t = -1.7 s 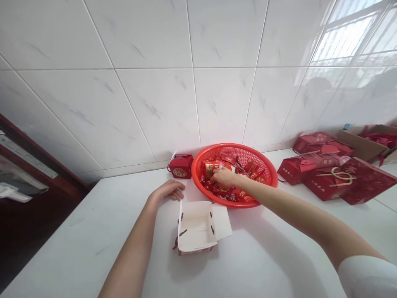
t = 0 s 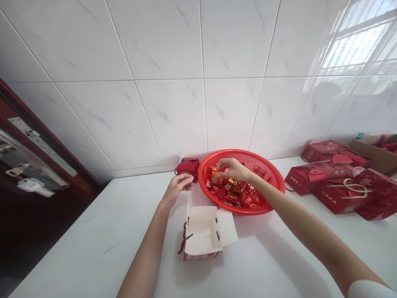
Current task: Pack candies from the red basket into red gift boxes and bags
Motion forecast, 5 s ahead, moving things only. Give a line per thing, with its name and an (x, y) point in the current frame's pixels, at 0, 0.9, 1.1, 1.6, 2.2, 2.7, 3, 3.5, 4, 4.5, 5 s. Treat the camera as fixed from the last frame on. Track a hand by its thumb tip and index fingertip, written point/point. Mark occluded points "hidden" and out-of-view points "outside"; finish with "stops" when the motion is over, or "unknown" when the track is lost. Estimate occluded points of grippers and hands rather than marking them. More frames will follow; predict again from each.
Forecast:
dark red candy packet with gold lettering: hidden hidden (227, 165) (217, 168) (217, 165) (218, 161) (218, 163) (216, 165) (216, 165) (212, 162) (212, 162)
left hand: (195, 178)/(194, 180) (213, 170)/(210, 166) (213, 170)/(212, 164) (220, 174)/(219, 176) (213, 166)/(214, 169) (218, 172)/(217, 160) (220, 171)/(221, 166) (216, 166)/(215, 170) (216, 166)/(216, 167) (212, 164)/(212, 164) (212, 165)/(213, 165)
right hand: (216, 176)/(218, 172) (236, 177)/(236, 177) (231, 166)/(233, 168) (219, 170)/(222, 170) (220, 174)/(217, 170) (221, 165)/(221, 162) (220, 168)/(217, 163) (231, 189)/(225, 179) (222, 195)/(226, 188) (222, 182)/(218, 167) (228, 159)/(229, 165)

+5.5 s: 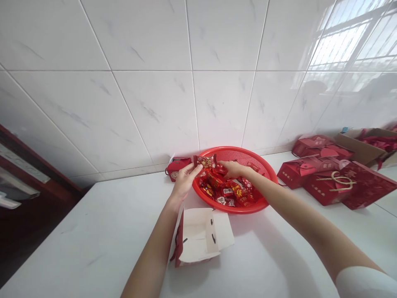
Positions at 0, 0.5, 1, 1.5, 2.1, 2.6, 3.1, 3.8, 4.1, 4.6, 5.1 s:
dark red candy packet with gold lettering: (205, 162) (205, 162) (206, 162) (211, 169) (214, 175) (209, 178) (212, 177) stops
pink candy packet with white heart: hidden (223, 162) (221, 152) (224, 144) (216, 159) (212, 163) stops
left hand: (205, 165)/(206, 164) (205, 165)/(206, 166) (204, 165)/(206, 163) (210, 170)/(210, 169) (212, 172)/(212, 177) (204, 165)/(204, 173) (207, 165)/(208, 174) stops
right hand: (225, 181)/(215, 164) (222, 166)/(220, 161) (224, 153)/(224, 149) (225, 149)/(227, 146) (213, 166)/(215, 162) (212, 167)/(218, 169) (213, 168)/(217, 169) (217, 159)/(218, 167) stops

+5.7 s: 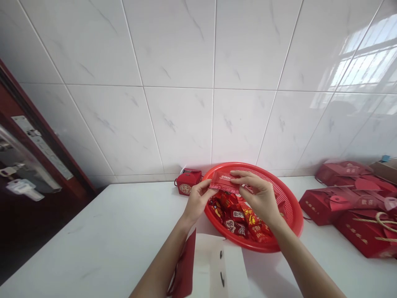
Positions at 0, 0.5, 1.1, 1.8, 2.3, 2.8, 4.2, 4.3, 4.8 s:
dark red candy packet with gold lettering: (223, 197) (226, 190) (227, 194) (227, 195) (226, 192) stops
pink candy packet with white heart: (225, 182) (233, 176) (229, 180) (229, 181) (228, 179) (228, 179) (222, 175) stops
left hand: (221, 186)/(224, 182) (220, 187)/(222, 179) (223, 188)/(224, 187) (223, 187)/(223, 191) (221, 186)/(219, 188) (222, 186)/(219, 187) (218, 182)/(217, 182) stops
right hand: (240, 188)/(230, 183) (238, 176)/(241, 178) (236, 177)/(237, 176) (236, 175)/(237, 182) (249, 191)/(247, 193) (252, 198)/(238, 193) (247, 193)/(235, 191) (246, 192)/(236, 190) (243, 197)/(234, 194)

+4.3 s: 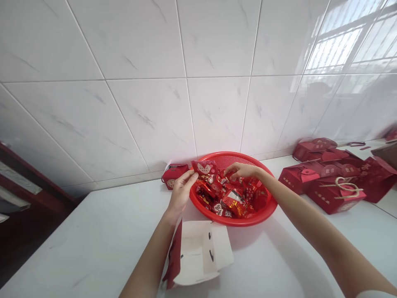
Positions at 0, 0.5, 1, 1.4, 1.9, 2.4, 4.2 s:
dark red candy packet with gold lettering: (208, 179) (209, 179) (207, 179) (206, 178) (205, 176) (205, 176) (189, 257)
pink candy packet with white heart: (204, 168) (204, 167) (204, 166) (203, 166) (204, 162) (210, 161) (194, 242)
small red and gold candy packet: hidden (224, 179) (227, 167) (222, 161) (223, 161) (229, 159) (208, 226)
left hand: (201, 172)/(202, 171) (201, 173)/(202, 171) (200, 173)/(201, 172) (199, 172)/(199, 171) (198, 172)/(198, 167) (199, 174)/(191, 160) (180, 230)/(187, 241)
right hand: (231, 179)/(222, 178) (230, 184)/(222, 182) (227, 173)/(225, 169) (220, 169)/(215, 165) (212, 169)/(205, 166) (220, 166)/(216, 166) (205, 245)/(222, 249)

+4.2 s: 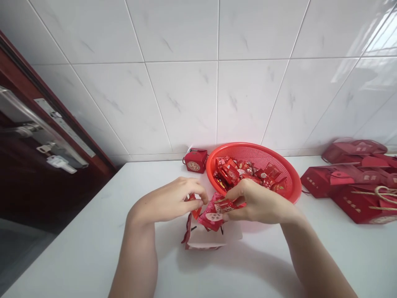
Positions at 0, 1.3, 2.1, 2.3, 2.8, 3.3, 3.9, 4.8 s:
orange-red and gold candy packet: (196, 210) (186, 213) (187, 213) (188, 213) (203, 203) (206, 212) (208, 218) hidden
dark red candy packet with gold lettering: (210, 223) (198, 234) (198, 234) (198, 234) (198, 234) (198, 234) (198, 234) hidden
pink candy packet with white heart: (213, 214) (204, 213) (205, 217) (205, 226) (207, 228) (207, 228) (207, 228) hidden
small red and gold candy packet: (225, 204) (209, 211) hidden hidden hidden hidden hidden hidden
left hand: (201, 202)/(205, 212) (188, 207)/(187, 211) (189, 207)/(188, 209) (191, 205)/(190, 208) (203, 192)/(202, 193) (203, 199)/(203, 208) (201, 204)/(207, 209) (206, 218)/(211, 204)
right hand: (221, 218)/(237, 224) (209, 215)/(220, 222) (209, 216)/(210, 223) (209, 211)/(211, 220) (201, 201)/(203, 200) (213, 207)/(210, 210) (226, 196)/(230, 204) (218, 224)/(211, 224)

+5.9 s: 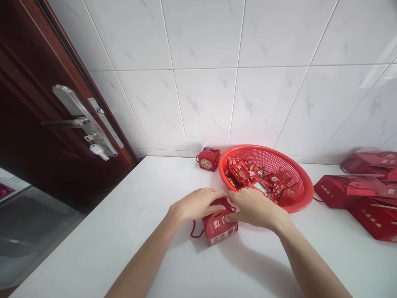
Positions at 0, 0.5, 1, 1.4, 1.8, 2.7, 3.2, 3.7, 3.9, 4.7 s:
red gift box with white interior: (220, 223) (214, 225) (208, 228) (207, 228) (205, 227) (208, 225) (207, 223) (207, 223) (207, 222) (211, 224)
left hand: (224, 207)/(227, 205) (217, 199)/(203, 207) (207, 225)/(202, 216) (205, 225)/(201, 217) (205, 224)/(198, 216) (190, 219)/(197, 208) (196, 221)/(199, 208) (198, 231)/(199, 211) (197, 229)/(199, 210) (202, 229)/(206, 212)
right hand: (228, 217)/(238, 214) (223, 221)/(234, 218) (214, 228)/(231, 226) (211, 230)/(224, 216) (214, 226)/(224, 221) (220, 226)/(218, 220) (219, 225)/(219, 219) (217, 227)/(222, 218) (217, 228)/(222, 218) (216, 230)/(225, 216)

